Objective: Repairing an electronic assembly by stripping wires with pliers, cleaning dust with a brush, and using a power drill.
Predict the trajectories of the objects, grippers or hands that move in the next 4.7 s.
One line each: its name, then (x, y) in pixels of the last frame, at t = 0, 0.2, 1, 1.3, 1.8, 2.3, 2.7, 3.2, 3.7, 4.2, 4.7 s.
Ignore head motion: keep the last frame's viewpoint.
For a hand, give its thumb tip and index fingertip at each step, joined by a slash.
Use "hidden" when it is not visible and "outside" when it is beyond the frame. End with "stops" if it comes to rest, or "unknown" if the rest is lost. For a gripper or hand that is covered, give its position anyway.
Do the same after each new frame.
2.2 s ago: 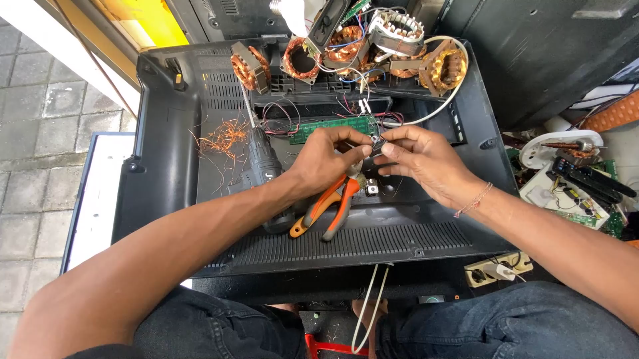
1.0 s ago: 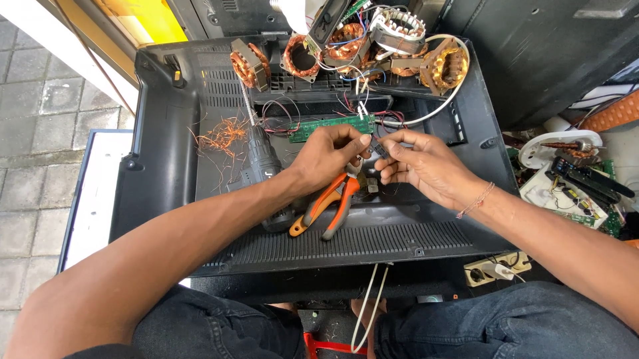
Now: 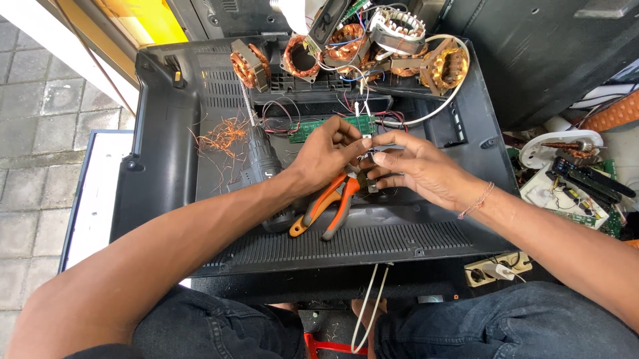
white cable with red wires: (444, 105) (444, 105) (444, 105) (444, 105) (444, 105) (444, 105) (444, 105) (444, 105) (444, 105) (450, 95) (455, 86)
left hand: (368, 141)/(359, 136) (362, 137)/(359, 139) (368, 142)/(369, 140) (373, 139)/(371, 138) (364, 139)/(365, 143) (371, 136)/(371, 144) (372, 134)/(369, 144) (375, 135)/(371, 147) (378, 139)/(378, 148) (380, 140)/(377, 157) (354, 120)/(360, 137)
right hand: (374, 157)/(364, 146) (372, 162)/(364, 147) (368, 170)/(377, 146) (367, 172)/(379, 151) (374, 149)/(370, 152) (393, 94)/(379, 63) (404, 82)/(375, 53) (388, 73)/(377, 52) (383, 85)/(377, 66) (389, 89)/(382, 73) (403, 119)/(402, 113)

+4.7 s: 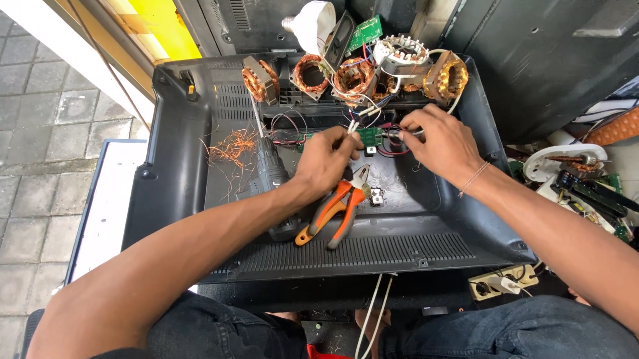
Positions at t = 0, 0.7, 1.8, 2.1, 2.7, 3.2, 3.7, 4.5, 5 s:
long green and orange circuit board: (354, 139) (347, 141) (372, 172) (357, 171) (330, 28) (303, 38) (298, 108) (291, 100) (291, 100)
white cable with red wires: (454, 105) (453, 105) (439, 134) (448, 123) (432, 135) (419, 142) (426, 144) (456, 110) (467, 113)
left hand: (356, 136)/(362, 152) (325, 133)/(320, 130) (346, 169)/(356, 155) (351, 156)/(347, 153) (310, 46)/(299, 53) (285, 57)/(286, 65) (285, 71)/(272, 48) (331, 151)/(325, 139) (337, 154)/(348, 148)
right hand: (404, 135)/(404, 129) (403, 135)/(402, 140) (452, 103)/(445, 112) (472, 90)/(459, 100) (443, 108)/(443, 119) (429, 121)/(430, 130) (425, 131)/(426, 129) (403, 157)/(397, 143) (417, 137)/(423, 133)

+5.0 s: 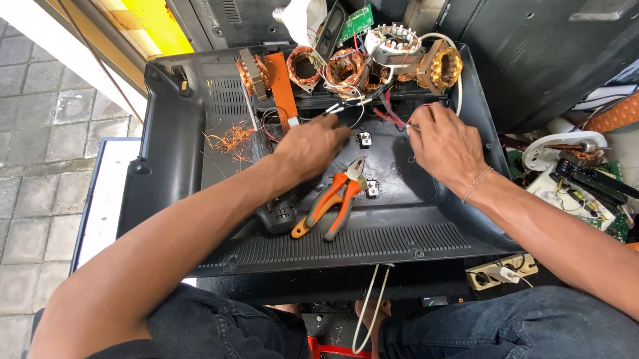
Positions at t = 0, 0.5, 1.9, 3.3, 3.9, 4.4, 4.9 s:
orange-handled pliers: (342, 193) (342, 193) (353, 211) (411, 323) (422, 302) (423, 297) (422, 285)
orange-handled paintbrush: (319, 211) (319, 211) (338, 223) (394, 177) (314, 206) (310, 206) (307, 299)
white cable with red wires: (459, 104) (442, 117) stops
left hand: (330, 148)/(342, 142) (347, 162)/(351, 160) (375, 195)/(360, 180) (385, 196)/(353, 211) (312, 220)/(291, 224) (297, 213)/(292, 202) (293, 296)/(289, 292)
right hand: (411, 130)/(417, 125) (382, 171)/(381, 160) (358, 218)/(352, 190) (411, 324)/(414, 333) (451, 285)/(406, 287) (436, 281)/(401, 262) (430, 322)/(420, 297)

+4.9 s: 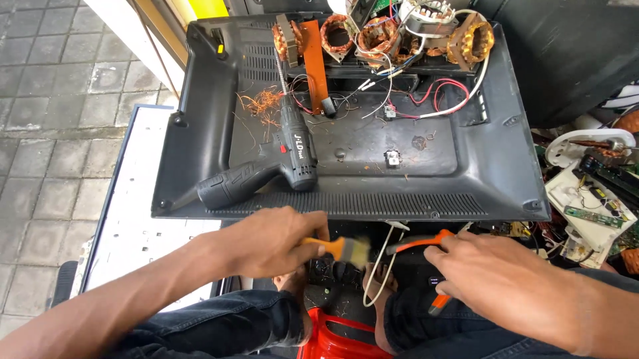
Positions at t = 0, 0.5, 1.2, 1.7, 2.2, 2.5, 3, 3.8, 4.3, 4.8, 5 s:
orange-handled pliers: (439, 261) (446, 283) (443, 300) (454, 258) stops
white cable with red wires: (472, 94) (472, 94) (472, 94) (472, 94) (483, 88) (432, 106) (507, 42) (484, 25) (486, 75) stops
copper wound motor stator with blue lead: (378, 41) (378, 41) (378, 41) (378, 41) (378, 41) (378, 41) (378, 41) (378, 41) (331, 123) (356, 78) (450, 11)
left hand: (321, 247)/(316, 245) (316, 250)/(309, 233) (295, 162)/(268, 164) (285, 190)/(263, 158) (274, 181)/(264, 157) (273, 175)/(266, 158) stops
right hand: (446, 292)/(439, 268) (389, 255)/(385, 240) (388, 269)/(389, 256) (422, 166)/(415, 159) (446, 119)/(437, 110) (437, 112)/(430, 115) outside/(533, 1) (431, 76)/(428, 47) (342, 147)/(330, 115) (365, 97)/(369, 75) (450, 44)/(470, 18)

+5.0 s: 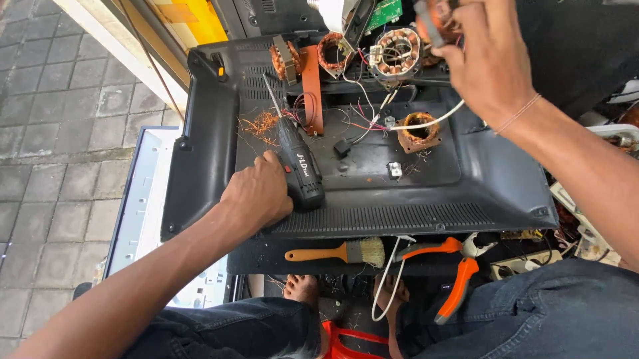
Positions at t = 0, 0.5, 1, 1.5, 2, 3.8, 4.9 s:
small black capacitor with wires: (342, 149) (342, 149) (342, 149) (389, 98) hidden hidden hidden
yellowish wound motor stator: (419, 131) (419, 131) (419, 131) (419, 131) (419, 131) (416, 131) (427, 18)
copper wound motor stator with blue lead: (439, 22) (478, 46) (483, 44) stops
right hand: (442, 53)/(459, 27) (467, 81)/(490, 29) (382, 132)/(363, 121) (420, 82)/(411, 86) (437, 29)/(447, 40) (405, 155)/(414, 139) (435, 34)/(441, 6)

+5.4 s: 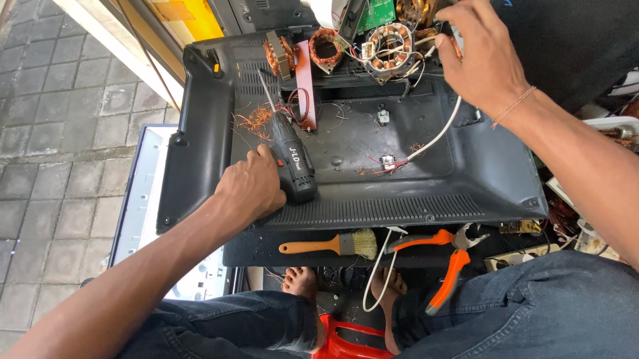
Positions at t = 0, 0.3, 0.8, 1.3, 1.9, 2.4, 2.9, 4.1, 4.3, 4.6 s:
black cordless drill: (290, 166) (290, 165) (289, 165) (289, 164) (289, 164) (289, 165) (289, 164) (293, 155) (310, 134) (377, 105)
white cable with red wires: (452, 117) (460, 93) (482, 77) (494, 87) (486, 75) (490, 43) (440, 28) (449, 29) stops
left hand: (266, 187)/(263, 171) (270, 189)/(260, 168) (267, 190)/(262, 171) (271, 186)/(262, 167) (273, 185)/(262, 168) (270, 186)/(262, 169) (272, 184)/(263, 169) (273, 182)/(263, 164) (293, 168)/(284, 158) (368, 153)/(351, 130)
right hand: (445, 37)/(440, 15) (411, 153)/(410, 133) (495, 45)/(487, 33) (503, 36)/(511, 31) (469, 74)/(505, 10) (490, 32)/(504, 5) (461, 60)/(435, 44) (452, 80)/(446, 42) (453, 80)/(455, 38) (454, 82)/(458, 42)

